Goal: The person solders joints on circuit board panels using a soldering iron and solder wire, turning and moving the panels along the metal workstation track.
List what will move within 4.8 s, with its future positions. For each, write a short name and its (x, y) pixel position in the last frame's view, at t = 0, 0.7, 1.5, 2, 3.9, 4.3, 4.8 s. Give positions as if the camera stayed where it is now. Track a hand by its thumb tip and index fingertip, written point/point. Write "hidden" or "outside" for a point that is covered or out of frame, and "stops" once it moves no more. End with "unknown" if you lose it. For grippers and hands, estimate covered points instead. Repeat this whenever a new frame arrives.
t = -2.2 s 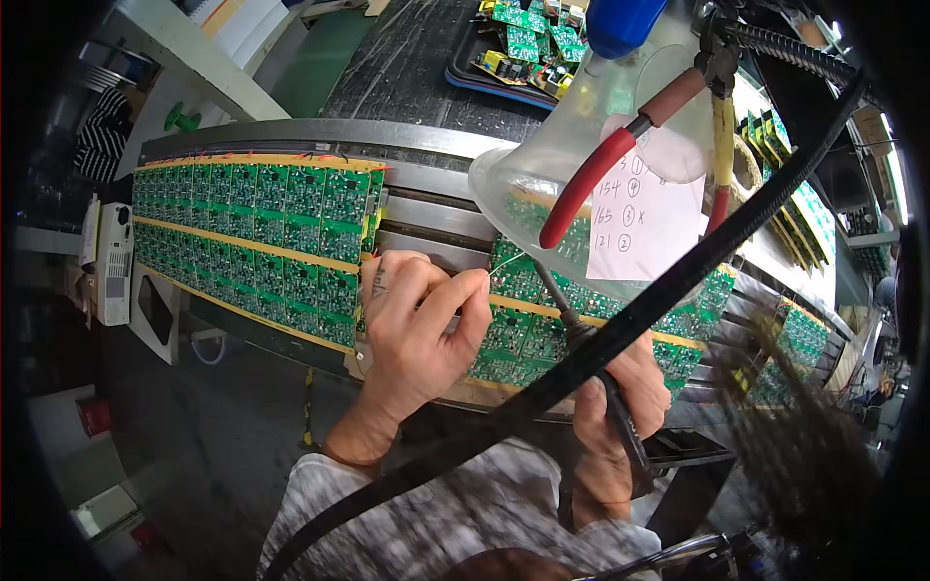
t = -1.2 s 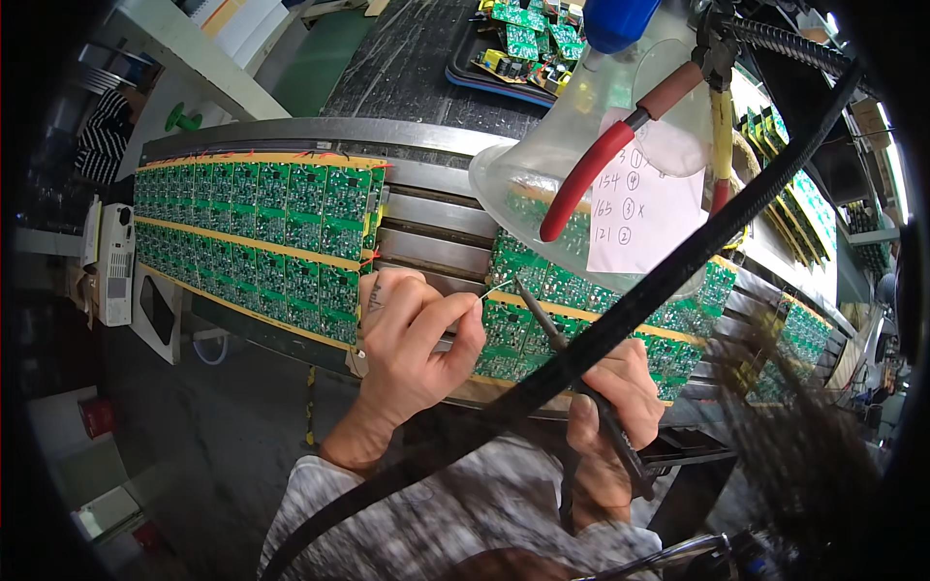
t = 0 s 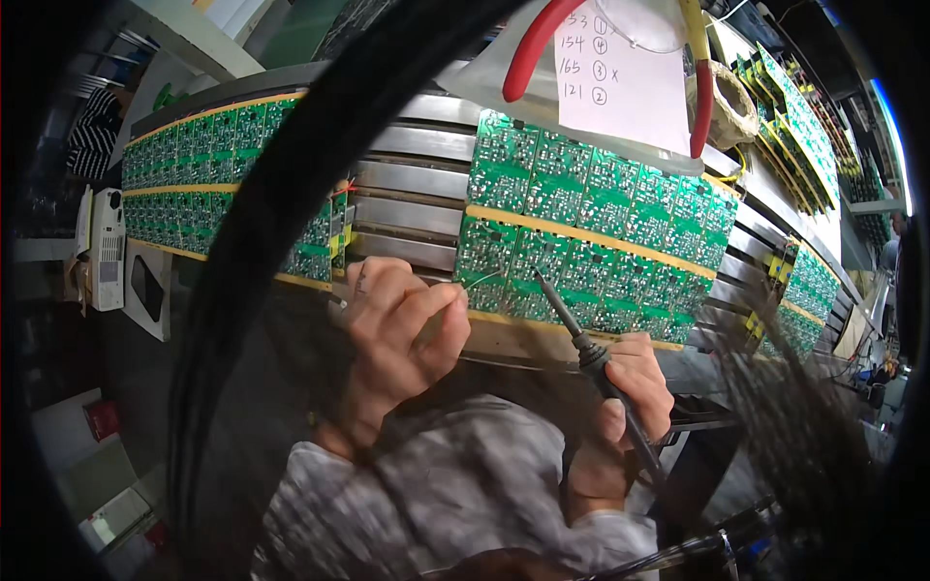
black soldering iron: (596, 360) (563, 373) (514, 318) (530, 343) (603, 379) (593, 388) (629, 398)
thin solder wire: (475, 282) (472, 297) (468, 314) (481, 313) (507, 314) (515, 322) (532, 325)
left hand: (450, 296)/(452, 293) (437, 312)/(438, 312) (458, 325)/(455, 317) (467, 325)/(468, 316) (488, 328)/(490, 330) (500, 335)/(498, 334) (513, 339)/(518, 337)
right hand: (602, 406)/(608, 368) (570, 410)/(576, 380) (565, 409)/(565, 386) (555, 408)/(558, 391) (607, 414)/(613, 383) (594, 415)/(600, 390) (629, 430)/(641, 401)

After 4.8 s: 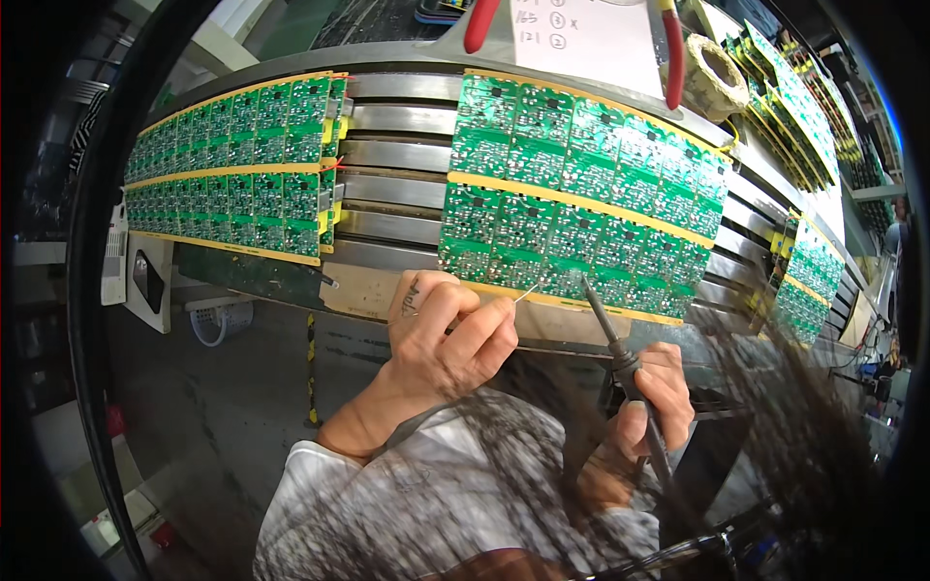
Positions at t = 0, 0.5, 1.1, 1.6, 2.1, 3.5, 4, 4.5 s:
black soldering iron: (626, 372) (631, 372) (663, 336) (710, 314) (657, 304) (646, 373) (633, 376) (625, 381)
thin solder wire: (522, 296) (555, 296) (555, 259) (552, 261) (546, 265) (544, 316) (562, 310) (566, 308)
green circuit board panel: (594, 205) (594, 205) (594, 205) (589, 214) (537, 197) stops
left hand: (503, 313)/(506, 309) (529, 309)/(539, 307) (530, 277)/(541, 267) (517, 280)/(540, 266) (525, 276)/(526, 273) (526, 327)/(524, 325) (543, 321)/(546, 318) (546, 317)/(552, 312)
right hand: (627, 407)/(639, 376) (630, 401)/(640, 373) (672, 372)/(675, 340) (728, 349)/(724, 312) (682, 345)/(672, 303) (655, 406)/(660, 375) (640, 410)/(647, 383) (618, 408)/(631, 385)

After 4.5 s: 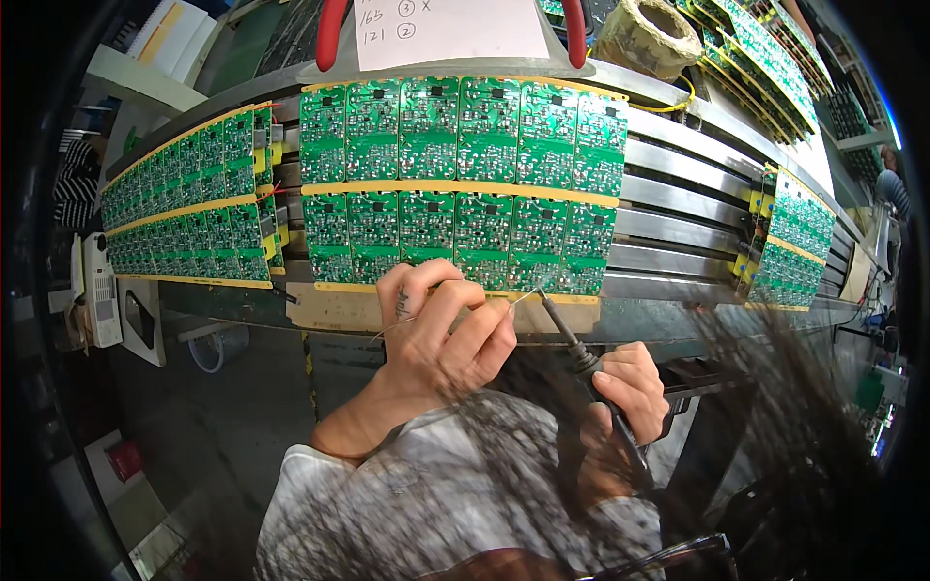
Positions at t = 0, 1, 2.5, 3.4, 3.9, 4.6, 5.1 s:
black soldering iron: (591, 372) (598, 367) (664, 341) (671, 347) (644, 362) (667, 368) (714, 161)
thin solder wire: (519, 301) (534, 294) (558, 276) (573, 270) (569, 302) (541, 286) hidden
left hand: (500, 311)/(502, 307) (513, 306)/(518, 301) (536, 285)/(540, 281) (549, 281)/(556, 279) (548, 313)/(553, 309) (522, 302)/(533, 295) (421, 285)/(413, 279)
right hand: (586, 400)/(597, 375) (598, 398)/(608, 372) (678, 381)/(678, 344) (681, 383)/(682, 349) (650, 393)/(654, 365) (675, 416)/(678, 373) (703, 105)/(712, 76)

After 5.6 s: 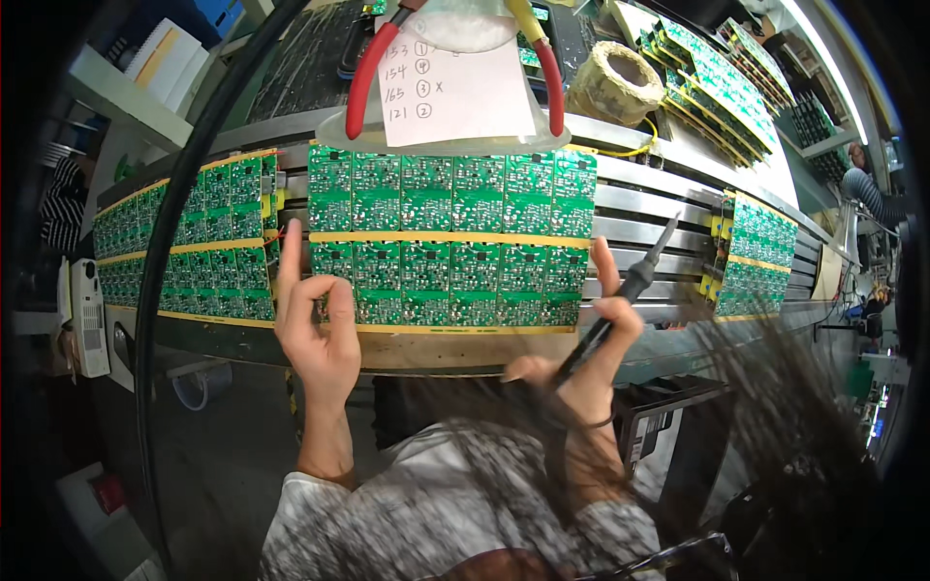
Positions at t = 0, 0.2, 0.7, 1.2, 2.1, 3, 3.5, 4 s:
black soldering iron: (629, 289) (596, 289) (670, 337) (778, 348) (776, 251) (590, 320) (577, 326) (633, 347)
thin solder wire: hidden hidden hidden hidden (515, 269) (508, 284) (509, 277) (525, 300)
green circuit board panel: (452, 237) (447, 237) (498, 281) (746, 228) (753, 258) stops
left hand: (342, 278)/(337, 280) (340, 287)/(341, 293) (346, 400)/(354, 383) (469, 371)/(466, 360) (478, 289)/(489, 277) (490, 296)/(490, 294) (491, 290)/(493, 285) (506, 309)/(505, 307)
right hand: (506, 371)/(596, 300) (457, 357)/(544, 300) (529, 357)/(624, 342) (736, 307)/(793, 324) (761, 273)/(767, 249) (595, 353)/(600, 317) (569, 360)/(584, 325) (625, 378)/(645, 348)

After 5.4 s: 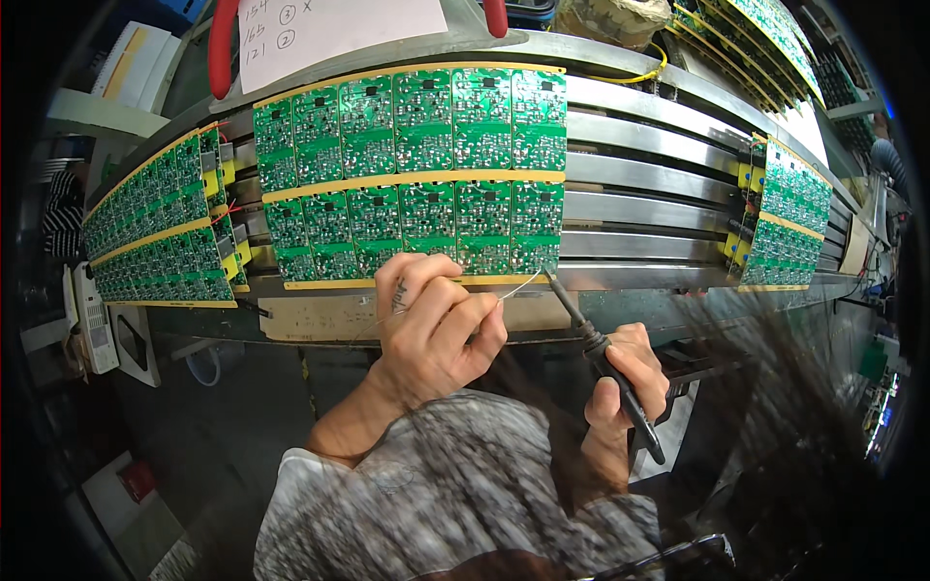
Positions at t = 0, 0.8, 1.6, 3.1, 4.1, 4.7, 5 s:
black soldering iron: (600, 353) (610, 357) (597, 343) (571, 348) (592, 306) (601, 318) (611, 325)
thin solder wire: (509, 295) (511, 285) (522, 276) (463, 298) (475, 236) (426, 247) (351, 249)
left hand: (488, 306)/(489, 304) (497, 297)/(493, 295) (505, 289)/(504, 285) (442, 306)/(438, 306) (450, 253)/(451, 250) (407, 256)/(400, 257) (342, 256)/(337, 256)
right hand: (596, 378)/(609, 348) (598, 385)/(616, 354) (594, 368)/(605, 343) (569, 381)/(580, 347) (599, 345)/(612, 305) (610, 361)/(619, 317) (624, 366)/(626, 322)

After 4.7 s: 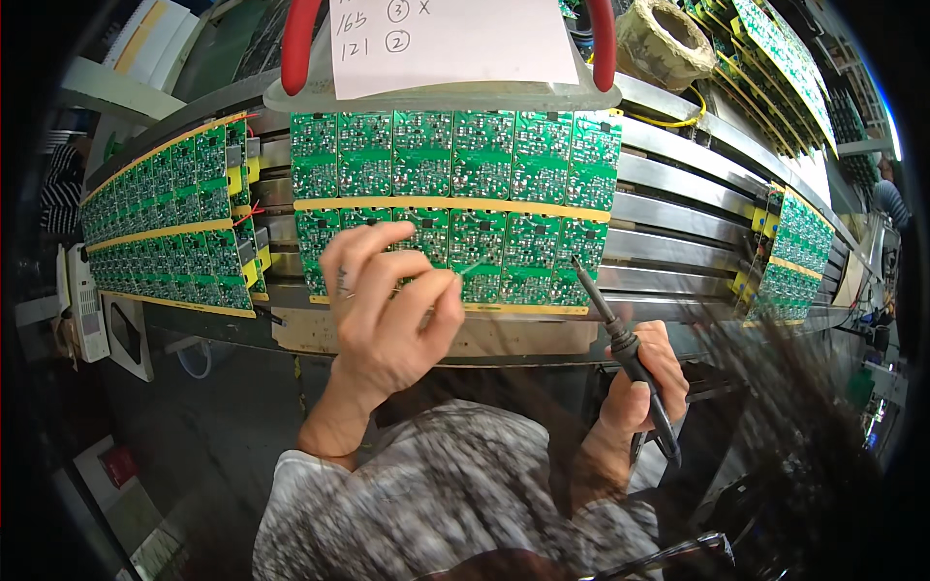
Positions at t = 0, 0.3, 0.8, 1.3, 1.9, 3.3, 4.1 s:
black soldering iron: (626, 350) (634, 357) (648, 359) (625, 372) (629, 349) (589, 352) (545, 367)
thin solder wire: (466, 272) (386, 267) (471, 277) (515, 312) (534, 274) (482, 304) (424, 320)
green circuit board panel: (453, 203) (454, 204) (515, 206) stops
left hand: (445, 279)/(442, 281) (376, 272)/(372, 273) (444, 290)/(440, 292) (488, 324)/(497, 318) (508, 285)/(512, 279) (461, 315)/(460, 313) (409, 327)/(403, 327)
right hand: (634, 390)/(642, 350) (644, 395)/(647, 354) (656, 395)/(659, 356) (631, 408)/(637, 373) (636, 386)/(641, 350) (602, 397)/(605, 354) (562, 403)/(560, 364)

